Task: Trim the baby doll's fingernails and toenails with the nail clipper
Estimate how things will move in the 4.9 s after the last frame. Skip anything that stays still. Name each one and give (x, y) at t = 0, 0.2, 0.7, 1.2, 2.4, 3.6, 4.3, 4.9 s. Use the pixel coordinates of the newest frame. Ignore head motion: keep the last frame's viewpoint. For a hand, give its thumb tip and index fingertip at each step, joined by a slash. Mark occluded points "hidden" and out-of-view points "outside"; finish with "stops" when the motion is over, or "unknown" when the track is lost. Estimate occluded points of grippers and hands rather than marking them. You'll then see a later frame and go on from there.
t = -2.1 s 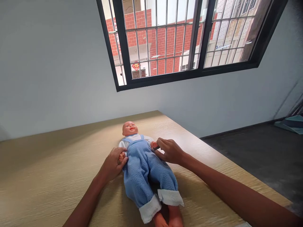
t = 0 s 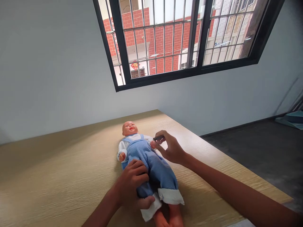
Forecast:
baby doll in blue overalls: (143, 160) (143, 160) (143, 160) (143, 159) (137, 151) stops
dark metal nail clipper: (158, 138) (160, 133) (156, 143) (156, 143) (157, 201) (151, 201) (149, 207) (147, 208)
left hand: (154, 198)/(149, 188) (152, 193)/(146, 189) (152, 189)/(146, 188) (152, 189)/(146, 187) (141, 174)/(143, 178) (143, 188)/(144, 184) (144, 185)/(143, 184) (144, 184)/(143, 183)
right hand: (154, 143)/(156, 139) (157, 135)/(160, 133) (155, 145)/(156, 145) (155, 145)/(156, 147) (160, 205)/(150, 202) (152, 223)/(159, 214) (151, 218)/(159, 221) (150, 226)/(158, 224)

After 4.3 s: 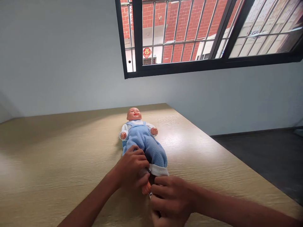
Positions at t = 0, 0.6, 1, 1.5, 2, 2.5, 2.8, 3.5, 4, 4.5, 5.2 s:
dark metal nail clipper: (151, 195) (150, 196) (150, 196) (148, 198) (148, 199) (146, 197) (147, 197) (145, 197) (166, 187) (164, 201) (162, 200)
left hand: (148, 175)/(146, 173) (148, 173)/(146, 173) (148, 174)/(146, 173) (148, 174)/(146, 172) (148, 173)/(145, 172) (149, 172)/(144, 172) (148, 171)/(145, 172) (149, 171)/(145, 172) (146, 165)/(142, 167) (145, 160)/(141, 164) (145, 160)/(140, 164)
right hand: (152, 206)/(160, 211) (151, 214)/(160, 213) (154, 213)/(161, 212) (152, 214)/(158, 211) (152, 213)/(159, 212) (149, 209)/(158, 214) (151, 211)/(159, 215) (147, 210)/(155, 212) (159, 184)/(164, 179) (157, 208)/(168, 196) (155, 206)/(167, 194)

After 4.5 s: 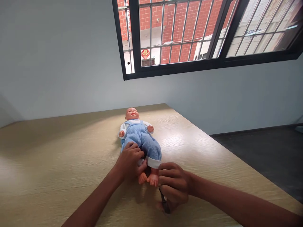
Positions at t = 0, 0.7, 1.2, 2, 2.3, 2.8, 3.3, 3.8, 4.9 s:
dark metal nail clipper: (164, 200) (162, 199) (163, 195) (160, 195) (159, 193) (156, 194) (157, 202) hidden (152, 189)
left hand: (145, 160)/(141, 164) (145, 160)/(140, 164) (145, 161)/(140, 164) (145, 160)/(140, 164) (145, 160)/(141, 164) (145, 161)/(141, 165) (145, 161)/(141, 165) (145, 161)/(142, 165) (141, 179)/(144, 177)
right hand: (157, 207)/(168, 195) (154, 204)/(167, 193) (159, 219)/(159, 187) (158, 205)/(163, 193) (152, 201)/(155, 185) (152, 202)/(153, 188) (150, 203)/(166, 199) (148, 200)/(156, 204) (146, 194)/(151, 184)

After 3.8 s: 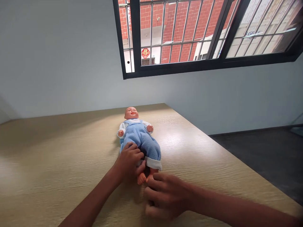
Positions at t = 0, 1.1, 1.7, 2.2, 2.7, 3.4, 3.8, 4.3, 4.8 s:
dark metal nail clipper: hidden (152, 189) (155, 188) (156, 185) (152, 182) (160, 160) (159, 162) stops
left hand: (145, 160)/(141, 164) (140, 179)/(143, 177) (146, 181)/(144, 179) (147, 178)/(145, 179) (146, 174)/(144, 177) (149, 177)/(148, 178) (151, 178)/(149, 177) (151, 178)/(148, 179) (151, 178)/(147, 177)
right hand: (147, 200)/(156, 204) (145, 194)/(151, 184) (149, 187)/(156, 184) (150, 185)/(159, 182) (146, 185)/(154, 182) (154, 166)/(158, 165) (151, 167)/(157, 167) (149, 170)/(157, 168) (148, 169)/(157, 168)

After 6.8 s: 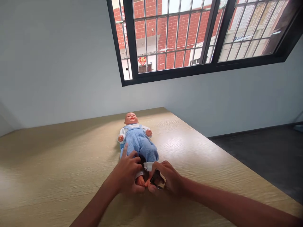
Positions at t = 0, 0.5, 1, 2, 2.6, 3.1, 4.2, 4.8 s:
baby doll in blue overalls: (138, 143) (138, 143) (138, 144) (142, 156) (149, 161) (151, 163) (149, 163) (149, 164)
dark metal nail clipper: (156, 180) (157, 181) (156, 183) (158, 159) (162, 150) (146, 145) (134, 149) (135, 156)
left hand: (147, 190)/(141, 179) (147, 191)/(145, 171) (135, 155)/(136, 147) (136, 155)/(137, 151) (134, 158)/(134, 157) (141, 156)/(135, 159) (134, 155)/(134, 153) (133, 158)/(137, 151)
right hand: (149, 187)/(153, 181) (150, 188)/(154, 182) (149, 190)/(153, 183) (151, 164)/(154, 156) (152, 156)/(158, 154) (141, 154)/(144, 147) (130, 159)/(132, 151) (130, 161)/(133, 160)

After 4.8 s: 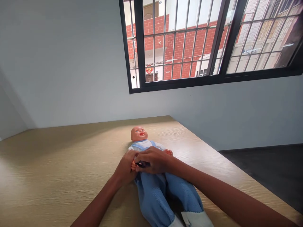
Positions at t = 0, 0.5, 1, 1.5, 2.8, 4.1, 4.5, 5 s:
dark metal nail clipper: (142, 164) (141, 168) (141, 164) (139, 169) (140, 171) (139, 168) (140, 166) (141, 160)
right hand: (137, 169)/(140, 168) (139, 173)/(140, 170) (137, 169)/(139, 164) (138, 171)/(139, 169) (137, 180)/(139, 171) (138, 180)/(143, 167) (137, 178)/(143, 166) (135, 168)/(141, 165)

